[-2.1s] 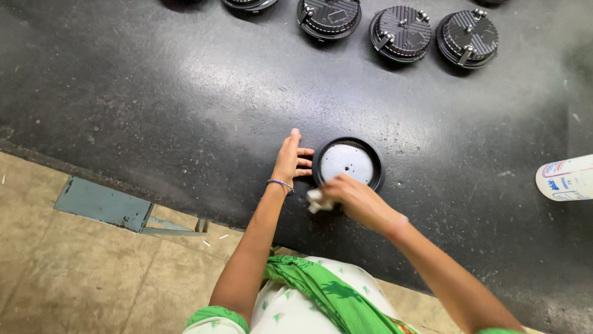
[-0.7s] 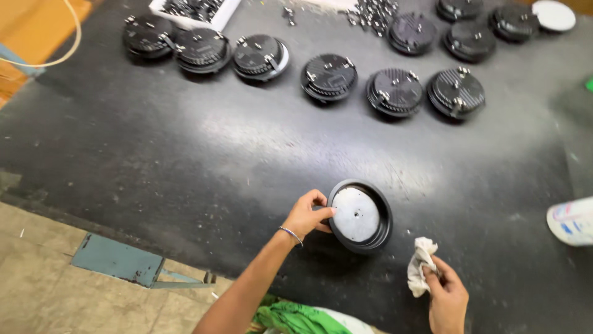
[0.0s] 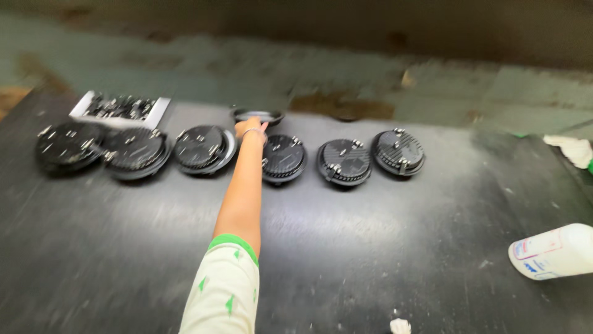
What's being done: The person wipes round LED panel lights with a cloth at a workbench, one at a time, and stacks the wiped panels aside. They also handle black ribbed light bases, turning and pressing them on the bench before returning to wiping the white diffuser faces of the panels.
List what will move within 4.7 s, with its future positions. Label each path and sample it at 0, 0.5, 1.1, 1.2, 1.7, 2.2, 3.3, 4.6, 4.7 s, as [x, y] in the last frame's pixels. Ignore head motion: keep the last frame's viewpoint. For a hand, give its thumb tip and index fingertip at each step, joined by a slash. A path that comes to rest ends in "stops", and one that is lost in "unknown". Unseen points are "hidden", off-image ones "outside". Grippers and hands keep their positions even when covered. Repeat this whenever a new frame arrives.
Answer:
crumpled white cloth: [400, 327] outside outside outside outside outside outside hidden hidden
black round housing with silver inside: [258, 116] [277, 120] [306, 127] [306, 127] hidden hidden hidden hidden hidden
white plastic bottle: [554, 252] [554, 252] [554, 252] [554, 252] [554, 252] [554, 252] [557, 276] hidden hidden
left hand: [259, 105]/[253, 109] [261, 112]/[251, 106] [284, 315]/[283, 298] [289, 327]/[289, 312] outside outside [579, 300]/[524, 253] outside outside
right hand: [397, 327]/[397, 312] [389, 328]/[389, 315] outside outside outside outside outside outside outside

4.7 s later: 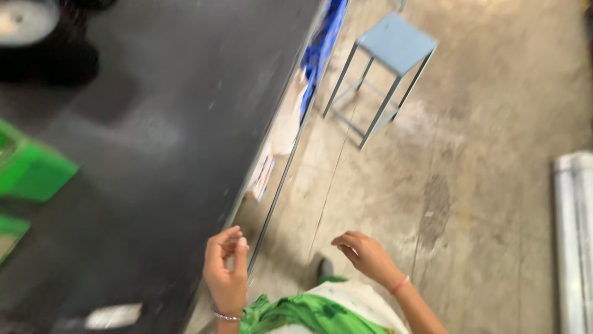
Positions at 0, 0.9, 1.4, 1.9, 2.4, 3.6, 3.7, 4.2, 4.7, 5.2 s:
left hand: [240, 241]/[235, 231] [260, 63]/[257, 57] [267, 94]/[264, 93] [271, 87]/[268, 84] [276, 87]/[273, 85] [293, 19]/[286, 20] [298, 17]/[292, 18] outside outside outside
right hand: [340, 248]/[334, 244] [322, 52]/[316, 52] outside outside outside outside outside outside outside outside

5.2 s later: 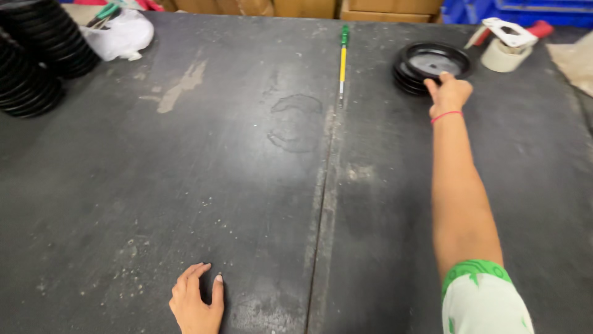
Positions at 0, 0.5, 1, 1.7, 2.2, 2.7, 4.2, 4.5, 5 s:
left hand: [218, 279]/[206, 266] [219, 279]/[208, 267] [233, 264]/[215, 250] outside outside outside outside outside outside
right hand: [444, 69]/[444, 71] [423, 73]/[426, 72] outside outside outside outside outside outside unknown

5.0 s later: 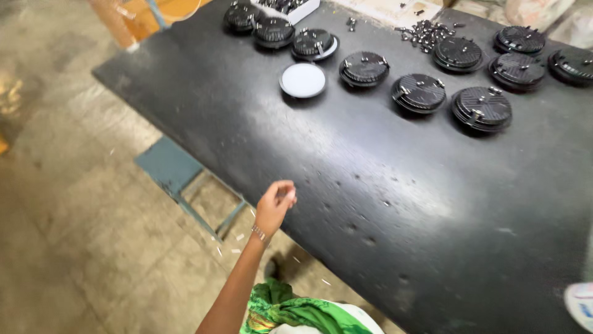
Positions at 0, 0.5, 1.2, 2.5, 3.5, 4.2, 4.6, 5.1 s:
crumpled white cloth: outside outside [408, 203] [353, 215] [401, 188] [424, 324] [425, 320] outside
round black LED panel with white face: [303, 82] [307, 84] [368, 196] [372, 192] [370, 190] [522, 239] stops
round black LED panel with white face: [419, 93] [419, 93] [419, 93] [419, 93] [419, 93] [419, 93] [421, 97] [382, 172]
left hand: [293, 191]/[292, 184] [297, 82]/[288, 75] [342, 195]/[349, 178] [341, 196]/[352, 180] [338, 191]/[344, 176] [430, 149]/[425, 143] [406, 108]/[396, 108] [347, 178]/[348, 172]

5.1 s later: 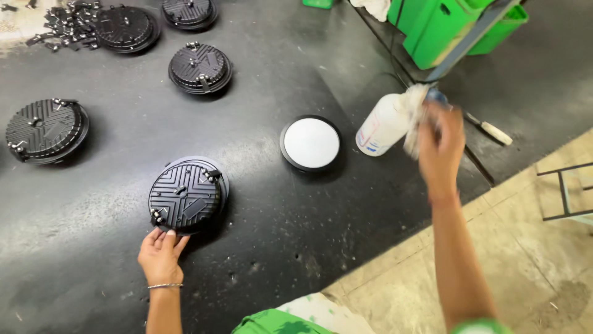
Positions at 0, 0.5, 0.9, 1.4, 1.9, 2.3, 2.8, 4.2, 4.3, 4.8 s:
crumpled white cloth: [416, 116] [393, 89] [427, 104] [473, 123] [285, 187] [262, 231] [253, 222] [311, 247] [313, 252] [319, 248]
white plastic bottle: [385, 124] [383, 124] [474, 146] [426, 142] [390, 145] stops
round black LED panel with white face: [188, 195] [191, 256] [214, 273] [223, 264] [227, 259] [228, 266] [227, 266] [259, 212] [261, 200] [272, 146]
left hand: [172, 230]/[166, 222] [169, 300]/[171, 283] [199, 325]/[208, 308] [205, 299]/[196, 288] [215, 275]/[203, 255] [215, 275]/[206, 253] [215, 274]/[209, 251] [247, 232]/[238, 218] [251, 220]/[241, 207] [269, 169]/[254, 158]
right hand: [426, 127]/[425, 113] [394, 97]/[402, 87] [491, 165]/[483, 157] [484, 126]/[481, 133] [295, 184]/[290, 188] [286, 248]/[259, 241] [267, 234]/[252, 223] [332, 254]/[317, 252] [333, 259]/[319, 255] [334, 254]/[323, 249]

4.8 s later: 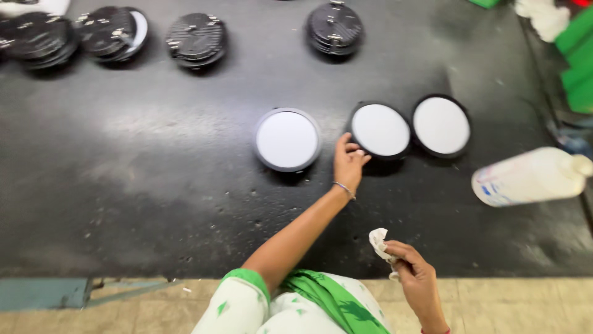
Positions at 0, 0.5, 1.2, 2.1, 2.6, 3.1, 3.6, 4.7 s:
crumpled white cloth: [382, 247] [332, 194] [245, 172] [283, 230] [346, 222] [361, 231] [345, 222] [349, 259]
round black LED panel with white face: [287, 139] [286, 138] [271, 168] [283, 174] [435, 193] stops
black round housing with silver inside: hidden hidden [243, 21] [243, 21] [243, 21] [245, 17] [272, 58] [330, 101]
left hand: [360, 152]/[349, 136] [282, 160]/[264, 148] [241, 179]/[255, 174] [263, 191]/[258, 168] [367, 179]/[368, 161] [274, 57]/[266, 29] [269, 94]/[263, 81] [292, 126]/[288, 117]
right hand: [394, 260]/[386, 250] [349, 204]/[335, 193] [269, 180]/[250, 178] [311, 244]/[290, 230] [363, 238]/[350, 225] [365, 234]/[356, 227] [358, 230]/[350, 224] [364, 280]/[356, 267]

